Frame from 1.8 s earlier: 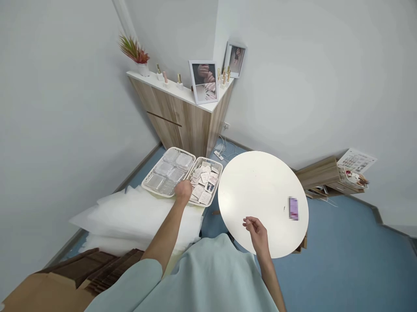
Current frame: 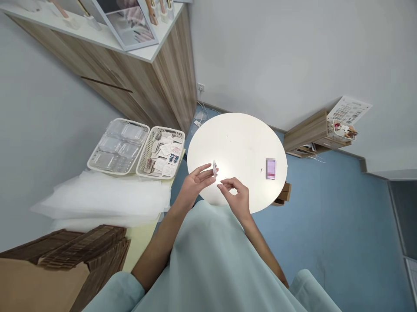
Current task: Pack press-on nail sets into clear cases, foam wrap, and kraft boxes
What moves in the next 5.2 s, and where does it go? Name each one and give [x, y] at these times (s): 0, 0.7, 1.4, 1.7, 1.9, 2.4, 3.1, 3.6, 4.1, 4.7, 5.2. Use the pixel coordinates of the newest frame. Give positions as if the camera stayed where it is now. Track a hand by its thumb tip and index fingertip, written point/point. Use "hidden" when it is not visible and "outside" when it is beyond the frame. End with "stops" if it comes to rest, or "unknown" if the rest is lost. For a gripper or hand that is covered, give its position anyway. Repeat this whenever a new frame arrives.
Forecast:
card of pink press-on nails: [215, 169] [211, 174] [207, 181] [205, 179] [204, 180] [205, 183] [205, 190] [204, 188] [210, 187] [211, 186] [211, 181]
left hand: [216, 178]/[213, 164] [205, 177]/[201, 172] [203, 189]/[213, 174] [205, 188]/[206, 172] [205, 188]/[205, 172] [197, 187]/[195, 178] [197, 190]/[195, 182] [197, 185]/[197, 184] [200, 185]/[199, 185] [200, 184]/[200, 184] [203, 185]/[200, 191]
right hand: [219, 184]/[220, 183] [220, 180]/[221, 184] [212, 187]/[213, 198] [209, 191]/[210, 192] [203, 196]/[204, 197] [214, 188]/[216, 192] [212, 185]/[213, 188] [211, 198]/[209, 197] [218, 194]/[219, 188] [220, 191]/[217, 191] [218, 194]/[220, 189]

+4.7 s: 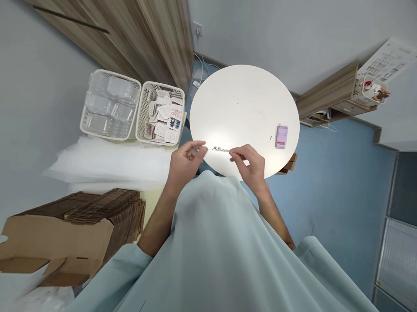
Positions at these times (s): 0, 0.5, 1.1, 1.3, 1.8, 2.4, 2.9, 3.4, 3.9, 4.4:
card of pink press-on nails: [220, 149] [219, 144] [223, 148] [223, 148] [212, 148] stops
clear hinged plastic case: [96, 123] [96, 123] [96, 123] [96, 123] [96, 123] [96, 123] [96, 123] [100, 106] [108, 109] [182, 148]
left hand: [207, 147]/[207, 148] [212, 147]/[207, 155] [215, 152]/[212, 158] [215, 151]/[213, 157] [207, 148]/[206, 152] [193, 150]/[191, 144] [130, 138]/[125, 130] [107, 109]/[91, 98] [117, 115]/[94, 102] [178, 161]/[174, 135]
right hand: [232, 154]/[227, 154] [229, 157]/[230, 153] [226, 145]/[231, 132] [223, 141]/[226, 128] [217, 147]/[219, 145] [217, 152]/[220, 150] [189, 149]/[193, 147] [173, 151]/[178, 149] [176, 154]/[182, 153] [172, 157]/[180, 132]

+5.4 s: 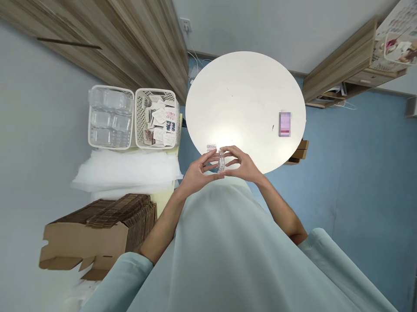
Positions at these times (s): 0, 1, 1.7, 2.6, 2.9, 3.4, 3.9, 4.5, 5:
card of pink press-on nails: [211, 148] [211, 148] [211, 148] [214, 150] [220, 139] [217, 155] stops
clear hinged plastic case: [220, 161] [222, 152] [205, 147] [174, 162] [187, 155] [213, 146] [215, 145] [216, 149] [215, 154]
left hand: [225, 175]/[219, 148] [217, 156]/[211, 139] [203, 157]/[196, 141] [177, 173]/[163, 155] [188, 166]/[177, 145] [212, 163]/[204, 135] [213, 162]/[205, 134] [213, 167]/[209, 140] [196, 148]/[211, 140]
right hand: [220, 172]/[217, 149] [233, 161]/[232, 136] [216, 130]/[219, 137] [217, 150]/[217, 147] [222, 139]/[227, 136] [220, 153]/[224, 148] [222, 153]/[222, 151] [227, 127]/[229, 134] [229, 156]/[229, 152]

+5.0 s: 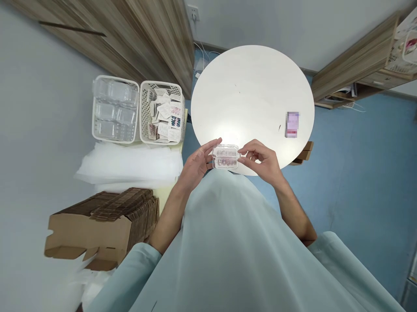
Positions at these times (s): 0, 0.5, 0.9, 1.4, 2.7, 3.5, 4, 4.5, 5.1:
card of pink press-on nails: [226, 160] [226, 154] [229, 150] [219, 146] [217, 153] stops
clear hinged plastic case: [226, 157] [226, 153] [228, 150] [219, 146] [218, 153] stops
white foam wrap sheet: [130, 164] [130, 164] [130, 164] [130, 164] [130, 164] [122, 163] [151, 150] [225, 135] [240, 131]
left hand: [205, 149]/[220, 140] [220, 161]/[219, 137] [219, 157]/[210, 133] [212, 153]/[203, 137] [171, 165]/[168, 159] [147, 174]/[151, 172] [186, 169]/[185, 162] [233, 144]/[228, 135] [250, 152]/[247, 148]
right hand: [239, 159]/[238, 154] [235, 167]/[239, 159] [234, 159]/[235, 164] [223, 154]/[225, 159] [210, 162]/[210, 160] [161, 167]/[164, 163] [181, 155]/[184, 159] [246, 138]/[244, 143] [252, 139]/[250, 143]

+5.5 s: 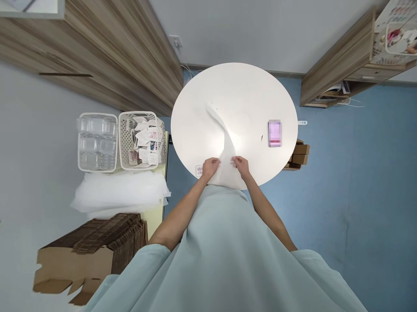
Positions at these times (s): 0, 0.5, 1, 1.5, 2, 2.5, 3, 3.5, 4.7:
card of pink press-on nails: [199, 170] [199, 170] [199, 170] [199, 170] [202, 170] [205, 170] [219, 165] [227, 167] [223, 168]
clear hinged plastic case: [199, 170] [199, 170] [199, 170] [199, 170] [202, 170] [205, 170] [219, 164] [227, 167] [223, 168]
white foam wrap sheet: [225, 146] [222, 144] [223, 141] [226, 145] [229, 145] [233, 146] [233, 147] [234, 145] [230, 138]
left hand: [218, 161]/[220, 161] [209, 161]/[210, 161] [218, 165]/[220, 162] [221, 161]/[222, 164] [206, 162]/[206, 158] [200, 177]/[203, 167] [214, 171]/[216, 159] [221, 173]/[227, 163] [218, 165]/[218, 167]
right hand: [232, 157]/[232, 159] [238, 157]/[239, 158] [215, 154]/[216, 159] [237, 154]/[235, 156] [242, 156]/[242, 161] [248, 158]/[251, 157] [244, 171]/[246, 171] [245, 172]/[246, 171] [227, 169]/[229, 170]

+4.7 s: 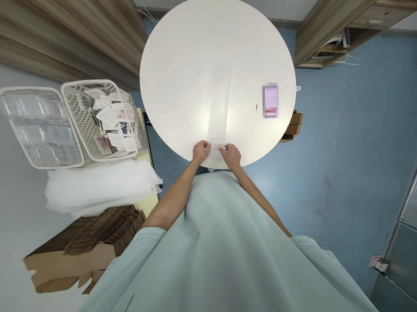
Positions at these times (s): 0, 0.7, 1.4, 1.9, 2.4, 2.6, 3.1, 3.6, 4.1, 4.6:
white foam wrap sheet: [220, 111] [219, 111] [221, 110] [209, 109] [204, 106] [208, 107] [208, 103] [212, 124] [213, 117] [216, 122]
left hand: [209, 145]/[210, 146] [208, 143]/[208, 145] [213, 155]/[221, 147] [217, 155]/[218, 149] [211, 144]/[206, 140] [210, 141]/[203, 136] [210, 142]/[216, 132] [214, 162]/[215, 151] [211, 146]/[209, 135] [211, 149]/[217, 138]
right hand: [220, 147]/[223, 148] [220, 146]/[221, 148] [222, 146]/[224, 149] [226, 154]/[221, 147] [220, 139]/[220, 136] [219, 138]/[222, 136] [218, 143]/[213, 135] [217, 161]/[215, 152] [217, 143]/[218, 135] [219, 151]/[216, 141]

